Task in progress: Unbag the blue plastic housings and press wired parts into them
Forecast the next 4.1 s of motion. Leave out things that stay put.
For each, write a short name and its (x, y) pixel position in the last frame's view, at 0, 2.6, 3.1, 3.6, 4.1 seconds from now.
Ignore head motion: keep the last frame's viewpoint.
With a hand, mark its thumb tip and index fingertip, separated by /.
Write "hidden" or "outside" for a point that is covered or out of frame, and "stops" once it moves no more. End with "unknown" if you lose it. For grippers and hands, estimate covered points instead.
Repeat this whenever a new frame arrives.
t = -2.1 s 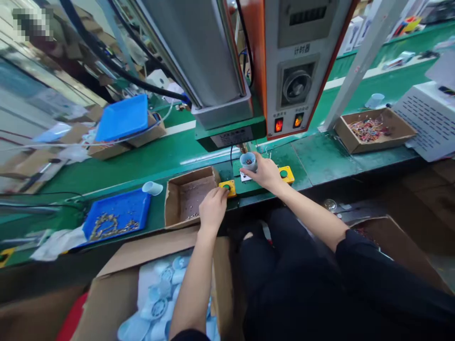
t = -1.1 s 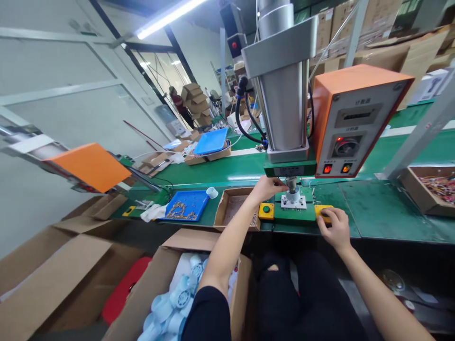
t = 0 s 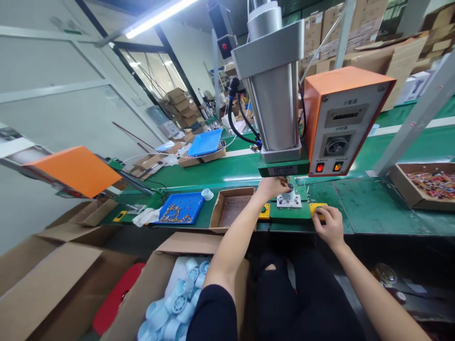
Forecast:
light blue plastic housing: (288, 194) (358, 162) stops
light blue plastic housing: hidden (241, 268) (280, 284) (277, 291) (269, 281)
small metal part with red and white wires: hidden (221, 271) (196, 281) (189, 289) (245, 289)
left hand: (289, 189)/(285, 190) (224, 272)/(225, 271) (199, 280)/(199, 277) (192, 283)/(190, 284) (240, 289)/(246, 290)
right hand: (315, 214)/(315, 212) (242, 275)/(246, 273) (274, 290)/(272, 271) (271, 299)/(269, 280) (263, 298)/(261, 273)

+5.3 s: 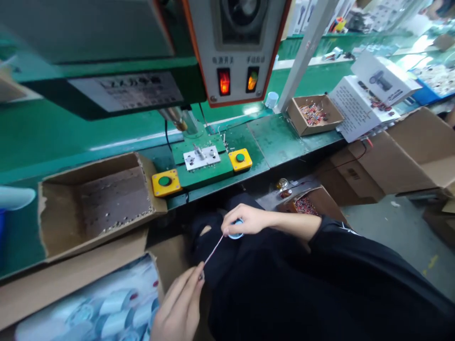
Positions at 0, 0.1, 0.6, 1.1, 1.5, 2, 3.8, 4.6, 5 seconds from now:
light blue plastic housing: (235, 229) (241, 226) (230, 225) (229, 232) (231, 236) (231, 236) (260, 231) (240, 229) (239, 232)
small metal part with red and white wires: (201, 275) (201, 258) (204, 267) (209, 252) (210, 248) (214, 250) hidden (215, 260) (212, 255)
left hand: (199, 279)/(207, 260) (198, 274)/(210, 255) (206, 270)/(209, 256) (211, 254)/(212, 245) (211, 248)/(212, 242) (220, 249)/(215, 245) unknown
right hand: (225, 234)/(226, 235) (225, 226)/(227, 232) (231, 251)/(215, 223) (230, 247)/(218, 231) (231, 249)/(220, 233) (229, 251)/(222, 235) (249, 242)/(248, 242) (241, 238)/(229, 223) (238, 239)/(229, 229)

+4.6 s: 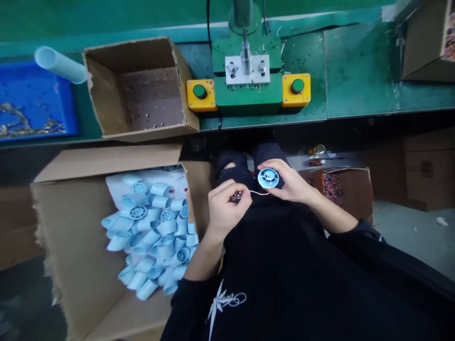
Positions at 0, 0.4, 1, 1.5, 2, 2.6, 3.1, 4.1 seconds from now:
light blue plastic housing: (268, 178) (266, 181) (262, 185) (264, 185) (259, 181) (260, 178) (263, 184) (266, 164)
small metal part with red and white wires: (237, 196) (235, 191) (241, 188) (260, 188) (257, 184) hidden hidden (264, 165)
left hand: (245, 190)/(247, 198) (241, 185)/(245, 193) (242, 181)/(246, 185) (260, 188)/(261, 184) (257, 187)/(259, 181) (261, 177)/(258, 171) (273, 183)/(262, 158) (214, 133)/(220, 124)
right hand: (265, 187)/(259, 168) (262, 187)/(258, 174) (261, 189)/(254, 180) (260, 189)/(256, 177) (256, 184)/(251, 173) (263, 180)/(254, 170) (269, 184)/(249, 183) (265, 173)/(248, 144)

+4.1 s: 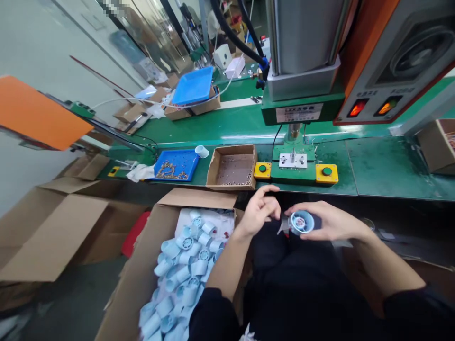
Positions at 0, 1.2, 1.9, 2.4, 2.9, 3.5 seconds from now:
light blue plastic housing: (301, 223) (295, 150) (295, 152) stops
small metal part with red and white wires: (300, 223) (295, 149) hidden hidden hidden hidden
left hand: (273, 197)/(274, 191) (256, 168)/(259, 167) (267, 169)/(269, 173) (293, 149)/(288, 149) (297, 147)/(292, 145) (294, 144)/(289, 148)
right hand: (301, 229)/(290, 206) (286, 155)/(297, 138) (325, 176)/(325, 175) (318, 178)/(321, 170) (321, 177)/(322, 174) (323, 176)/(322, 173)

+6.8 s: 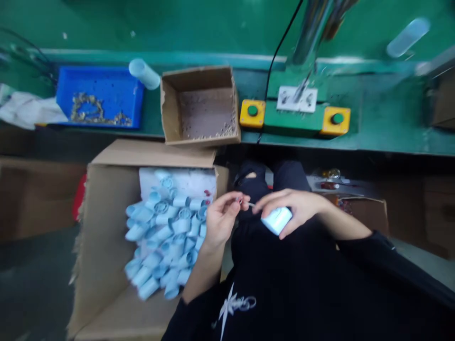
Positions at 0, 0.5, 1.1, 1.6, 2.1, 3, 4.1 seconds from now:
light blue plastic housing: (277, 219) (307, 211) (309, 190) (297, 191) (296, 191) (292, 195) (327, 154)
small metal part with red and white wires: (240, 201) (256, 203) (277, 207) (283, 209) (288, 210) (289, 195) (326, 154)
right hand: (287, 244)/(267, 224) (314, 223)/(291, 210) (296, 205)/(296, 180) (287, 201)/(291, 179) (287, 201)/(289, 180) (285, 201)/(283, 186) (308, 163)/(324, 141)

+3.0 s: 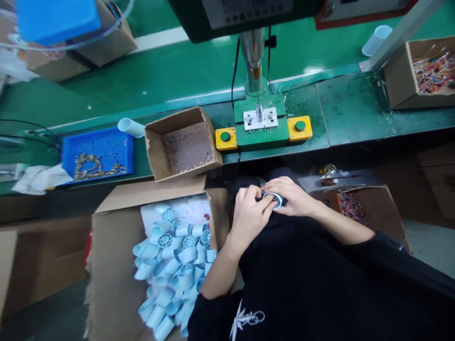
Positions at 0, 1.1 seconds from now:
light blue plastic housing: (273, 200) (288, 157)
small metal part with red and white wires: (271, 200) (287, 157)
left hand: (273, 200)/(272, 197) (227, 169)/(222, 158)
right hand: (269, 207)/(263, 193) (276, 168)/(280, 147)

